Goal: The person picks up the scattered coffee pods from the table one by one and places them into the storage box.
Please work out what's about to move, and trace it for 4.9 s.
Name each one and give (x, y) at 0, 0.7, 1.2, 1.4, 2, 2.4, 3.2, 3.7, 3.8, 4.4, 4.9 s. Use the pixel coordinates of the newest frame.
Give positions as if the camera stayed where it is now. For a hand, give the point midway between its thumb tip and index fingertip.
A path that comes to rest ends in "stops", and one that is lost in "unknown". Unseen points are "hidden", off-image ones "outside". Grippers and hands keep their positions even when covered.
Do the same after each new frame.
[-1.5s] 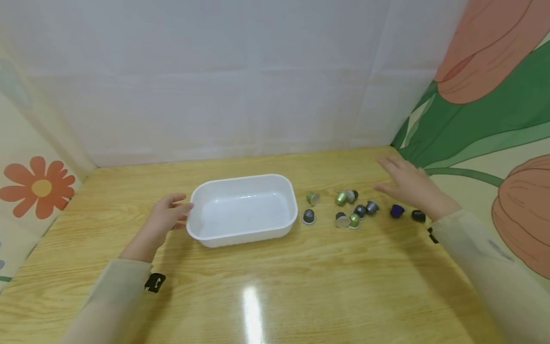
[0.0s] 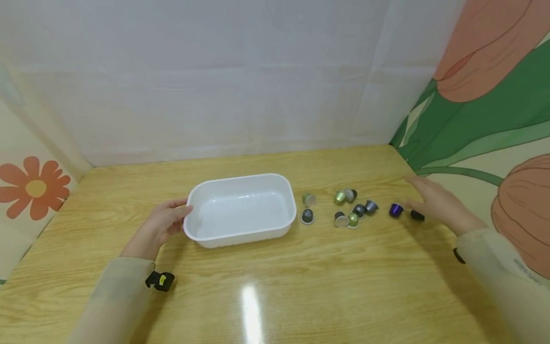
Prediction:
black coffee pod: (418, 216) (418, 216) (418, 216) (418, 216) (418, 215) (418, 211) (406, 200) (392, 197) (389, 196) (374, 193) (365, 190)
right hand: (394, 190) (403, 204) (407, 208) (407, 209) (406, 213) (405, 210) (394, 198) (380, 195) (378, 195) (363, 192) (354, 189)

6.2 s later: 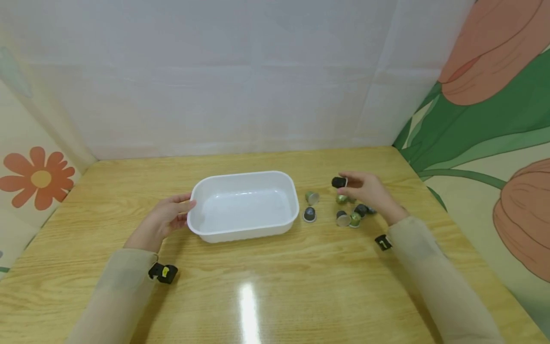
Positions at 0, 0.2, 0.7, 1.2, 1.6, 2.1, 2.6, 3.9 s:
black coffee pod: (339, 183) (336, 182) (326, 179) (319, 177) (312, 177) (302, 178) (291, 180) (263, 196)
right hand: (329, 182) (325, 181) (317, 179) (309, 177) (302, 177) (293, 179) (280, 180) (253, 198)

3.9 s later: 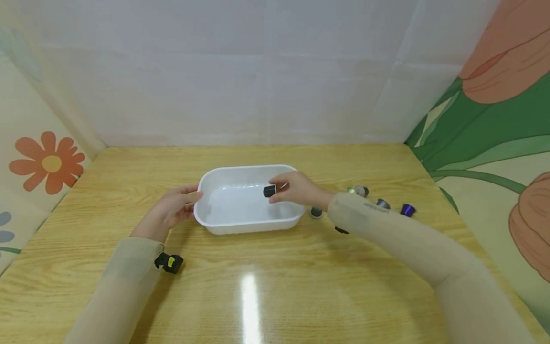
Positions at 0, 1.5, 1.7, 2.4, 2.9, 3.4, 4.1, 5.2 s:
black coffee pod: (270, 190) (274, 205) stops
right hand: (260, 192) (301, 189) (307, 189) (313, 198) (317, 200) (330, 197) (353, 194) (379, 196)

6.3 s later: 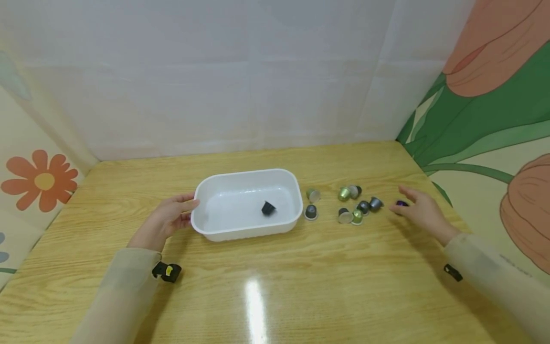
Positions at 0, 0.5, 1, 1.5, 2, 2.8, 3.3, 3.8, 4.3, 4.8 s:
purple coffee pod: (401, 204) (401, 204) (401, 205) (400, 203) (397, 197) (380, 193) (366, 191) (350, 189) (337, 187) (322, 185)
right hand: (385, 195) (386, 200) (386, 205) (384, 202) (383, 195) (366, 192) (352, 189) (336, 188) (324, 186) (308, 185)

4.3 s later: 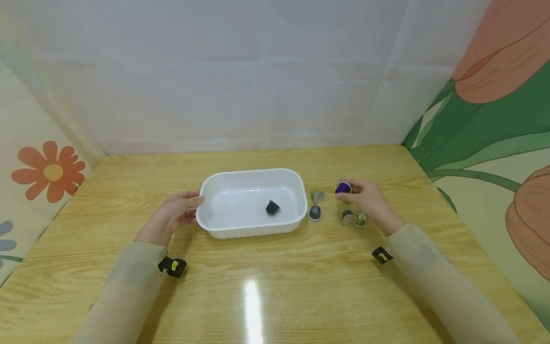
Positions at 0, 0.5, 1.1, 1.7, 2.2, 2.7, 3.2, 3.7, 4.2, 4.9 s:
purple coffee pod: (343, 188) (328, 186) (311, 188) (297, 193) (291, 188) (279, 191) (277, 196) (277, 216) stops
right hand: (328, 187) (313, 186) (297, 189) (282, 194) (276, 190) (265, 192) (263, 197) (269, 194) (296, 186) (323, 185)

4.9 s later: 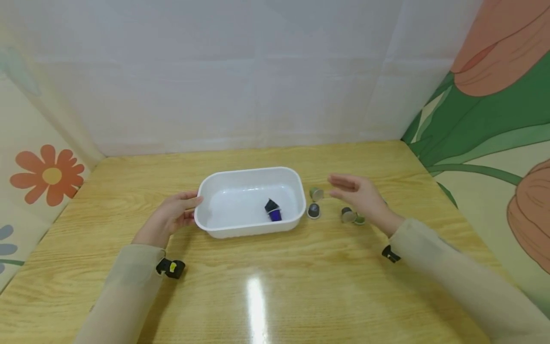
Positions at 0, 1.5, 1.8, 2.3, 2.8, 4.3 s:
blue-grey metallic coffee pod: (379, 204) (379, 204) (379, 204) (379, 204) (379, 203) (372, 184)
right hand: (321, 183) (362, 187) (366, 192) (368, 198) (365, 201) (357, 183)

